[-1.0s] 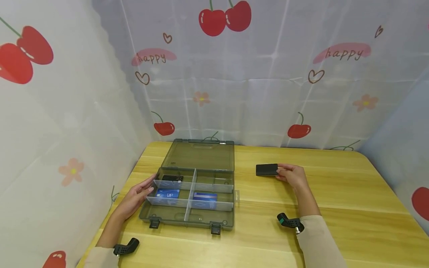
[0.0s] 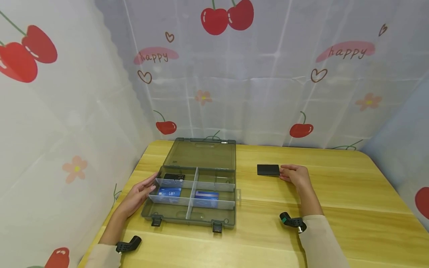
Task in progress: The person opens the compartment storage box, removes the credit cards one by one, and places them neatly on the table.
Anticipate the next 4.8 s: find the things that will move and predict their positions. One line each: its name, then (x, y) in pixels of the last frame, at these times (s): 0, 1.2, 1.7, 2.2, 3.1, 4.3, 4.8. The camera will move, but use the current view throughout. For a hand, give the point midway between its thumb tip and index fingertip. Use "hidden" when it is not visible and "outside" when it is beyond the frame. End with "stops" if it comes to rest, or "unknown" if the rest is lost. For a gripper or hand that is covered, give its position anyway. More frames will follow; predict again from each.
right hand: (283, 167) (287, 166) (287, 166) (290, 162) (278, 151) (245, 161) (230, 177)

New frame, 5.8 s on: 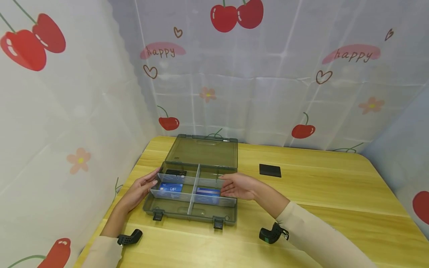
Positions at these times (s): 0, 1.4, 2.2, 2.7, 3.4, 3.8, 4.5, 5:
blue card with stripe: (208, 195) (206, 192) (206, 189) (207, 188) (210, 182) (212, 182) (218, 180) (229, 173)
right hand: (223, 182) (221, 184) (213, 185) (215, 184) (221, 179) (225, 179) (232, 177) (242, 170)

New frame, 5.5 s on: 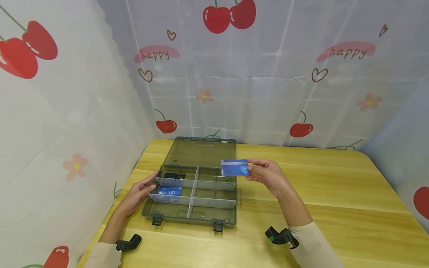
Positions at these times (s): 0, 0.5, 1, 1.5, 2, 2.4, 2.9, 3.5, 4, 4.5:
blue card with stripe: (235, 167) (244, 161) (253, 158) (260, 155) (267, 153) (272, 153) (278, 154) (283, 155) (289, 157) (298, 159)
right hand: (249, 165) (259, 159) (267, 157) (274, 154) (280, 153) (285, 153) (290, 154) (296, 154) (302, 157) (310, 160)

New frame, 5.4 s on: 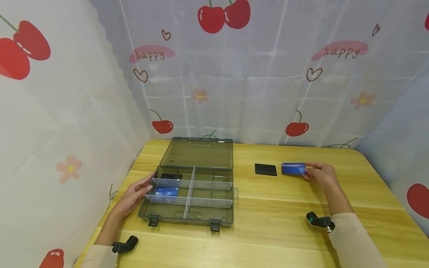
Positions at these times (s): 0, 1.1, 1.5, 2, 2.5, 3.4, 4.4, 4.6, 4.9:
right hand: (307, 166) (302, 168) (302, 169) (303, 169) (304, 170) (288, 157) (238, 165) (226, 167) (209, 171)

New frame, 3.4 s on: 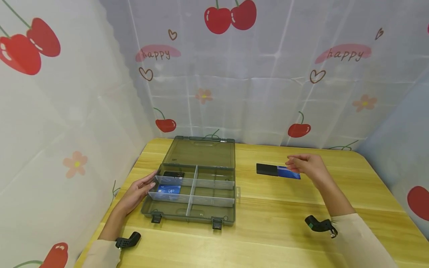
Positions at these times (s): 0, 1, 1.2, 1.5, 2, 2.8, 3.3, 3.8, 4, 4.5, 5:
right hand: (291, 157) (241, 164) (229, 166) (212, 170) (193, 172) (183, 176) (181, 178) (178, 181) (175, 181) (173, 182) (170, 183)

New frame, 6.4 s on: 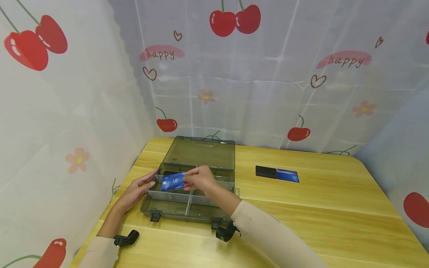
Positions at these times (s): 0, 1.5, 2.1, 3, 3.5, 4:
blue VIP card: (174, 182) (182, 185) (189, 187) (217, 190) (231, 187) (240, 182)
right hand: (184, 178) (194, 181) (203, 185) (230, 188) (245, 186) (254, 182)

